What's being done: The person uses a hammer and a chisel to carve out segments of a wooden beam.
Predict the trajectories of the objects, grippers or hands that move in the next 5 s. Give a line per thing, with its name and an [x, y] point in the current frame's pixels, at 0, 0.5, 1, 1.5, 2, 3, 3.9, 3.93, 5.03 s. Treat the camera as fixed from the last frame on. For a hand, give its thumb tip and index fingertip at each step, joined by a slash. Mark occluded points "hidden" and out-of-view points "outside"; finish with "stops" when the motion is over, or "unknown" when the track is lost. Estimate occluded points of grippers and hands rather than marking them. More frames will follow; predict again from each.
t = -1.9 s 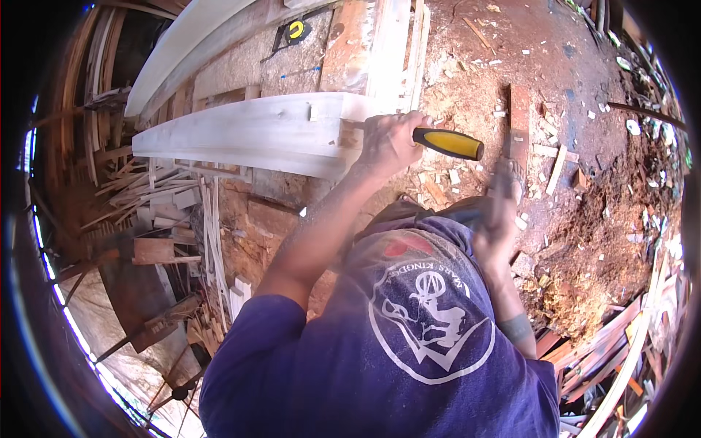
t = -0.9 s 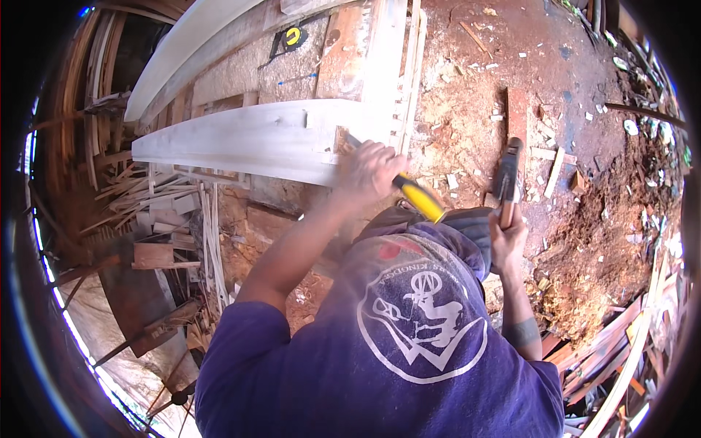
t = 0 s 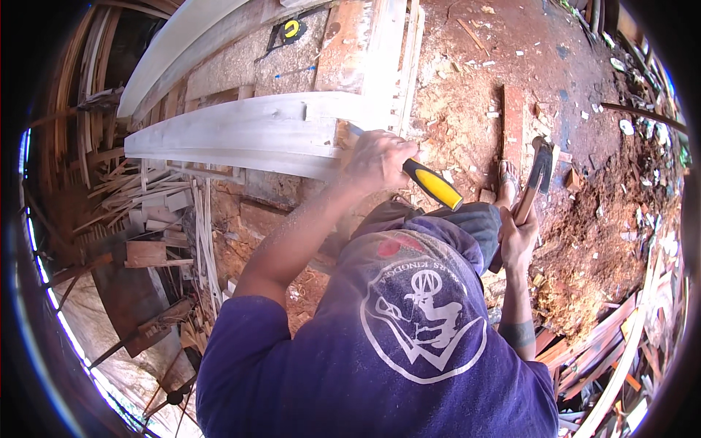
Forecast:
chisel with yellow and black handle: [410, 166] [421, 173] [412, 155] [298, 119] [302, 111] [304, 121] [313, 121] [312, 121] [318, 175]
claw hammer with wooden handle: [528, 198] [530, 196] [525, 192] [500, 160] [360, 64] outside [351, 19] outside outside
left hand: [417, 169]/[406, 161] [422, 173]/[422, 168] [425, 148]/[414, 148] [318, 93]/[313, 119] [316, 89]/[314, 112] [327, 99]/[323, 119] [330, 100]/[326, 126] [329, 102]/[324, 127] [328, 140]/[329, 158]
right hand: [506, 206]/[511, 210] [505, 207]/[512, 214] [503, 204]/[509, 212] [488, 182]/[495, 180] [444, 81]/[434, 65] [446, 14]/outside [448, 63]/[434, 41] [445, 41]/[427, 14] [482, 67]/[471, 47]

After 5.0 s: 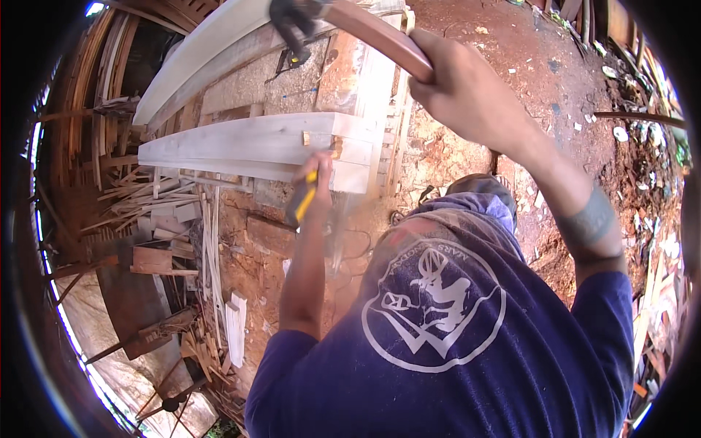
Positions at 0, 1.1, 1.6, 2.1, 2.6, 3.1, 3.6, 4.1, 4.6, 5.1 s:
chisel with yellow and black handle: [313, 178] [301, 140] [299, 149] [291, 146] [299, 142] [297, 148] [312, 195] [289, 150] [291, 151] [295, 159]
claw hammer with wooden handle: [372, 32] [309, 125] [322, 104] [411, 45] [334, 18] [196, 10] [424, 57] [400, 57] [300, 91] [136, 35]
left hand: [321, 149]/[322, 165] [315, 121]/[310, 143] [314, 123]/[312, 143] [302, 130]/[304, 152] [314, 127]/[307, 151] [318, 130]/[310, 152] [317, 168]/[318, 186] [304, 130]/[301, 153] [309, 133]/[302, 153] [312, 139]/[308, 158]
right hand: [416, 78]/[409, 64] [352, 106]/[338, 86] [385, 109]/[372, 95] [429, 84]/[435, 72] [325, 4]/outside [312, 68]/[304, 48] [448, 95]/[444, 82] [415, 90]/[419, 74] [372, 88]/[351, 76] [295, 77]/[270, 55]

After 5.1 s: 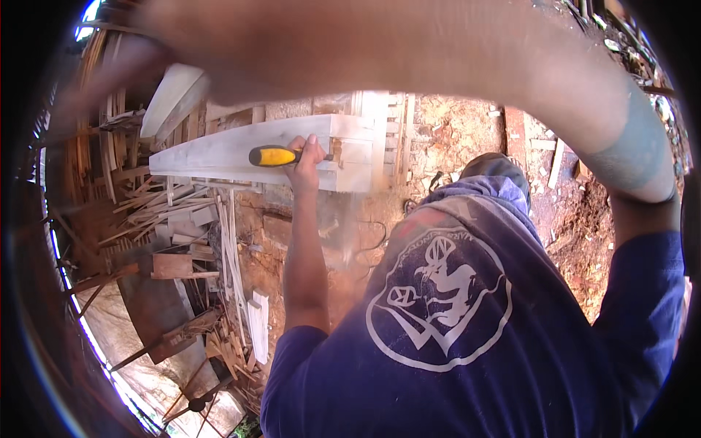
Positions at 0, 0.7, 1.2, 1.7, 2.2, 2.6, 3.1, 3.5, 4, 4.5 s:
chisel with yellow and black handle: [295, 157] [298, 161] [300, 133] [402, 159] [403, 145] [403, 139] [401, 148] [405, 140] [397, 146] [400, 144]
claw hammer with wooden handle: [115, 71] [303, 128] [436, 49] [482, 140] [524, 187] [533, 215] [465, 185] [471, 188] [466, 178] [468, 184]
left hand: [310, 135]/[307, 154] [314, 141]/[315, 152] [313, 116]/[312, 134] [410, 151]/[401, 153] [399, 147]/[404, 138] [405, 135]/[401, 136] [404, 145]/[402, 138] [401, 140]/[402, 133] [397, 144]/[397, 139] [396, 149]/[400, 138]
right hand: [270, 83]/[244, 65] [374, 124]/[355, 108] [454, 87]/[457, 79] [469, 160]/[477, 163] [504, 197]/[507, 202] [507, 208]/[502, 214] [476, 203]/[478, 203] [474, 209]/[475, 213] [460, 202]/[462, 193] [464, 212]/[462, 211]

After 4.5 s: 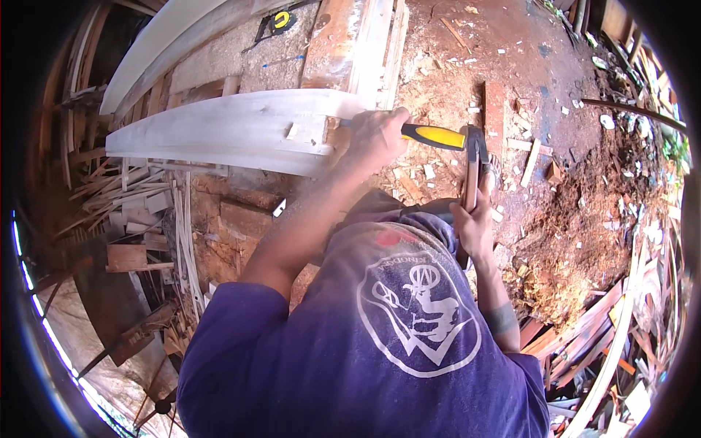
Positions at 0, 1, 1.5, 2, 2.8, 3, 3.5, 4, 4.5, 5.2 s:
chisel with yellow and black handle: [407, 130] [408, 130] [419, 148] [416, 145] [415, 141] [415, 139] [414, 143] [296, 84] [413, 159] [418, 163]
claw hammer with wooden handle: [472, 181] [524, 168] [536, 196] [558, 209] [501, 190] [579, 235] [542, 227] [534, 197] [517, 197] [513, 194]
left hand: [402, 136]/[408, 124] [409, 133]/[410, 133] [422, 156]/[428, 142] [417, 153]/[419, 138] [414, 145]/[418, 131] [412, 146]/[417, 132] [408, 150]/[411, 136] [325, 80]/[325, 90] [412, 162]/[414, 154] [413, 165]/[414, 156]
right hand: [466, 209]/[464, 208] [519, 189]/[522, 194] [512, 207]/[519, 212] [531, 211]/[536, 216] [485, 210]/[486, 217] [548, 219]/[544, 226] [510, 220]/[508, 218] [510, 207]/[514, 209] [493, 210]/[497, 214] [487, 210]/[493, 214]

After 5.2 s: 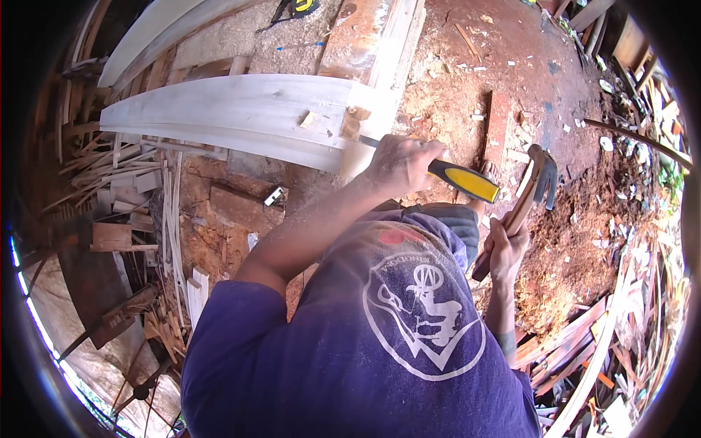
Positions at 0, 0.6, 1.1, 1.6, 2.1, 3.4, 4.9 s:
chisel with yellow and black handle: [434, 166] [429, 158] [423, 163] [416, 173] [345, 90] [310, 124] [321, 111]
claw hammer with wooden handle: [521, 206] [520, 248] [489, 207] [520, 234] [522, 210] [373, 40] [479, 70]
left hand: [429, 167]/[431, 159] [427, 164]/[432, 149] [423, 163]/[425, 151] [414, 172]/[417, 162] [365, 96]/[356, 110] [341, 111]/[327, 130] [350, 89]/[336, 109]
right hand: [495, 219]/[500, 223] [504, 239]/[503, 238] [483, 231]/[481, 231] [488, 241]/[490, 251] [497, 222]/[500, 224] [462, 63]/[442, 25] [514, 110]/[516, 100]

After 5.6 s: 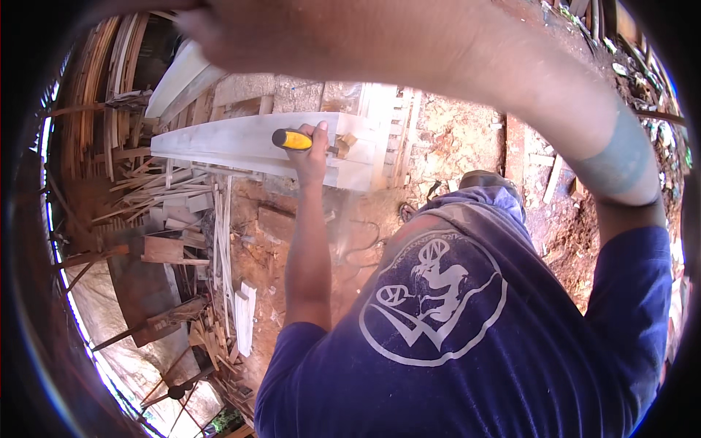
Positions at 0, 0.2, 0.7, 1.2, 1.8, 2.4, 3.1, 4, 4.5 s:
chisel with yellow and black handle: [308, 142] [306, 145] [303, 167] [304, 141] [307, 141] [314, 141] [231, 199] [326, 152] [311, 109]
claw hammer with wooden handle: [153, 5] [317, 125] [438, 72] [387, 94] [246, 86] [413, 64] [425, 187] [415, 180] [445, 138]
left hand: [323, 125]/[316, 141] [322, 126]/[318, 140] [314, 142]/[318, 158] [317, 120]/[313, 139] [319, 127]/[318, 141] [325, 120]/[321, 141] [254, 182]/[256, 191] [334, 157]/[331, 169] [323, 89]/[320, 110]
right hand: [275, 56]/[257, 42] [377, 116]/[359, 100] [458, 107]/[459, 97] [429, 118]/[429, 111] [327, 87]/[293, 56] [445, 107]/[443, 94] [440, 204]/[449, 199] [424, 195]/[437, 186] [459, 163]/[467, 157]

